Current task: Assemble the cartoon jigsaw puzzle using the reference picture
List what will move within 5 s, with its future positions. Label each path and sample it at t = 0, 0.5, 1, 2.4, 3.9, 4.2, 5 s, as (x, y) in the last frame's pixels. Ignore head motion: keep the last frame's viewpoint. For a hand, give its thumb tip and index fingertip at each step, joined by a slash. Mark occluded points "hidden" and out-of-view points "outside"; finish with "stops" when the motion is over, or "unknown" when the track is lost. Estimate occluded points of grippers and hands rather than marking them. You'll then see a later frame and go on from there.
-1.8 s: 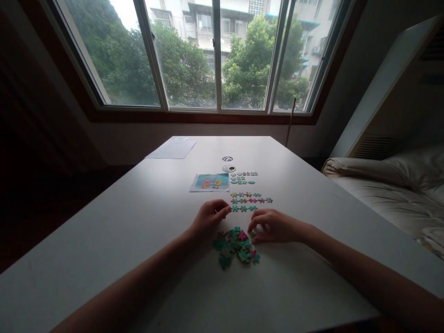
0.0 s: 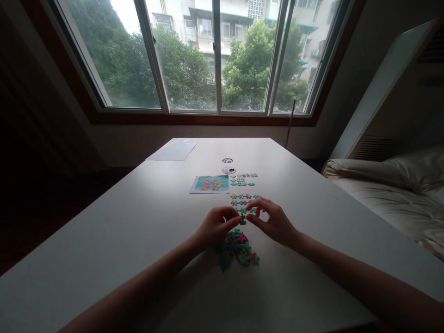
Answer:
green edge puzzle piece: (243, 216) (242, 216) (258, 197) (246, 179) stops
pink puzzle piece: (242, 239) (242, 239) (242, 239) (242, 239) (242, 223) (243, 220) (246, 212)
left hand: (242, 219)/(241, 224) (242, 217)/(239, 223) (236, 214)/(234, 218) (233, 213)/(231, 218) (239, 223)/(239, 226) stops
right hand: (248, 217)/(248, 211) (246, 225)/(245, 214) (260, 204)/(261, 196) (247, 180)/(247, 179) (245, 224)/(247, 224) (245, 224)/(248, 224) (252, 217)/(251, 216)

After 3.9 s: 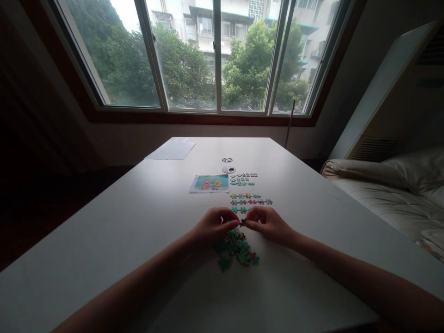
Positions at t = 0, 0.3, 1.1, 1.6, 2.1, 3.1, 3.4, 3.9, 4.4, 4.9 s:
pink puzzle piece: (242, 223) (243, 219) (247, 212) (259, 196) (279, 202) stops
pink and teal puzzle piece: (255, 258) (255, 258) (255, 258) (255, 258) (255, 258) (256, 257) (261, 253) (249, 229) (249, 218) (249, 219)
left hand: (239, 223)/(239, 225) (242, 222)/(240, 224) (239, 219)/(238, 224) (237, 217)/(234, 222) (236, 216)/(234, 221) (237, 216)/(234, 221) (238, 216)/(235, 222) (248, 230)/(246, 235) (249, 219)/(243, 226) (248, 219)/(241, 226)
right hand: (245, 224)/(247, 224) (246, 224)/(249, 224) (252, 216)/(252, 216) (266, 198)/(265, 197) (282, 203)/(281, 203) (259, 270)/(256, 250) (268, 259)/(261, 249) (253, 233)/(250, 223) (254, 220)/(253, 219) (255, 223)/(252, 219)

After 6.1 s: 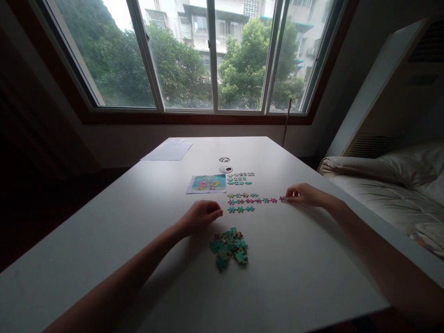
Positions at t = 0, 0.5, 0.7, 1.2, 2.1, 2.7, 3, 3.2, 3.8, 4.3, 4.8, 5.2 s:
green and yellow edge puzzle piece: (218, 237) (218, 237) (218, 237) (217, 237) (215, 229) (237, 222) (240, 224) (241, 222) (258, 195) (262, 169) (258, 174) (257, 172)
left hand: (223, 213)/(220, 218) (210, 226)/(206, 230) (208, 236)/(209, 236) (215, 239)/(221, 239) (212, 236)/(213, 230) (239, 225)/(232, 222) (242, 227)/(234, 223) (240, 224)/(237, 217) (225, 218)/(225, 219) (222, 216)/(223, 218) stops
right hand: (288, 200)/(289, 200) (283, 202)/(282, 201) (282, 201)/(281, 200) (273, 202)/(271, 204) (255, 226)/(254, 228) (246, 228)/(244, 224) (247, 226)/(247, 226) (250, 222)/(249, 222) (265, 197)/(264, 196) (264, 171)/(265, 171) (260, 173)/(260, 173) (259, 174)/(258, 173)

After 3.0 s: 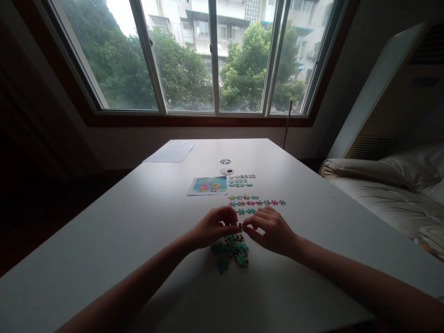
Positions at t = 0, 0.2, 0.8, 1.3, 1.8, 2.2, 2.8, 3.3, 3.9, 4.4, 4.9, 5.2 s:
green and yellow edge puzzle piece: (239, 227) (241, 225) (258, 198) (262, 172) (258, 176) stops
yellow and green puzzle piece: hidden hidden hidden hidden hidden hidden hidden (237, 244) (237, 238) (237, 235) (238, 222) (240, 222)
left hand: (241, 230)/(234, 226) (240, 227)/(237, 220) (225, 221)/(225, 222) (222, 219)/(223, 221) (222, 219)/(222, 222) (223, 219)/(223, 222) (221, 219)/(222, 222) (226, 223)/(225, 226) (229, 238)/(233, 237) (234, 236)/(233, 238) (235, 223)/(233, 228) (235, 225)/(232, 229)
right hand: (246, 229)/(246, 229) (249, 225)/(248, 225) (265, 201)/(263, 200) (264, 174)/(264, 174) (260, 176)/(260, 176) (259, 177)/(258, 176) (251, 183)/(248, 182) (242, 243)/(240, 239) (241, 241)/(241, 239) (242, 235)/(242, 233) (246, 224)/(245, 222) (248, 222)/(247, 222)

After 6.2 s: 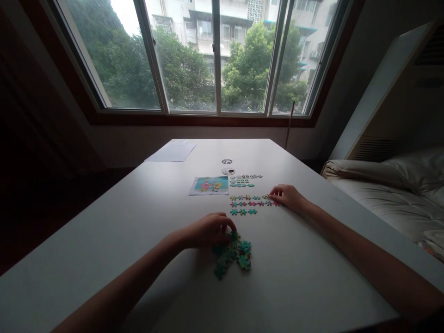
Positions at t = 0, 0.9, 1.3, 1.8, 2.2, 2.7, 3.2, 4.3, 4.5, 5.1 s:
teal puzzle piece: (234, 236) (242, 216) (242, 216) (243, 215) (260, 197) (265, 211) (264, 212) hidden hidden (264, 211)
green patterned edge puzzle piece: hidden hidden hidden hidden hidden hidden hidden (244, 219) (245, 218) (259, 200)
left hand: (230, 241)/(238, 234) (239, 217)/(238, 221) (242, 220)/(238, 223) (242, 222)/(239, 226) (229, 233)/(233, 229) (229, 236)/(234, 234) (229, 236)/(233, 234) (245, 220)/(239, 221) (244, 219)/(240, 219) (232, 220)/(231, 220)
right hand: (271, 197)/(272, 198) (246, 229)/(249, 221) (251, 219)/(251, 220) (253, 217)/(252, 217) (269, 200)/(267, 199) (271, 210)/(270, 212) (268, 213)/(265, 212) (246, 226)/(248, 217) (247, 226)/(247, 219) (263, 206)/(263, 201)

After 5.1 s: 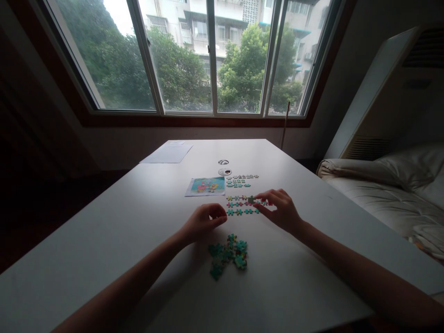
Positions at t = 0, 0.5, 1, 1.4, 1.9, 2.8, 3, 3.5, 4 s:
green patterned edge puzzle piece: (251, 199) (260, 175) stops
teal puzzle piece: (232, 239) (232, 239) (232, 239) (232, 239) (232, 239) (240, 238) (240, 237) (240, 224) (241, 216)
left hand: (226, 219)/(225, 220) (223, 218)/(222, 220) (223, 219)/(223, 220) (222, 218)/(222, 220) (223, 224)/(225, 225) (230, 237)/(234, 239) (233, 238)/(236, 240) (236, 226)/(233, 231) (236, 219)/(233, 225)
right hand: (255, 205)/(256, 200) (263, 176)/(263, 175) (261, 176)/(262, 175) (261, 177)/(262, 175) (250, 197)/(249, 197) (247, 240)/(246, 239) (246, 238)/(246, 237) (245, 226)/(245, 224) (249, 218)/(248, 218)

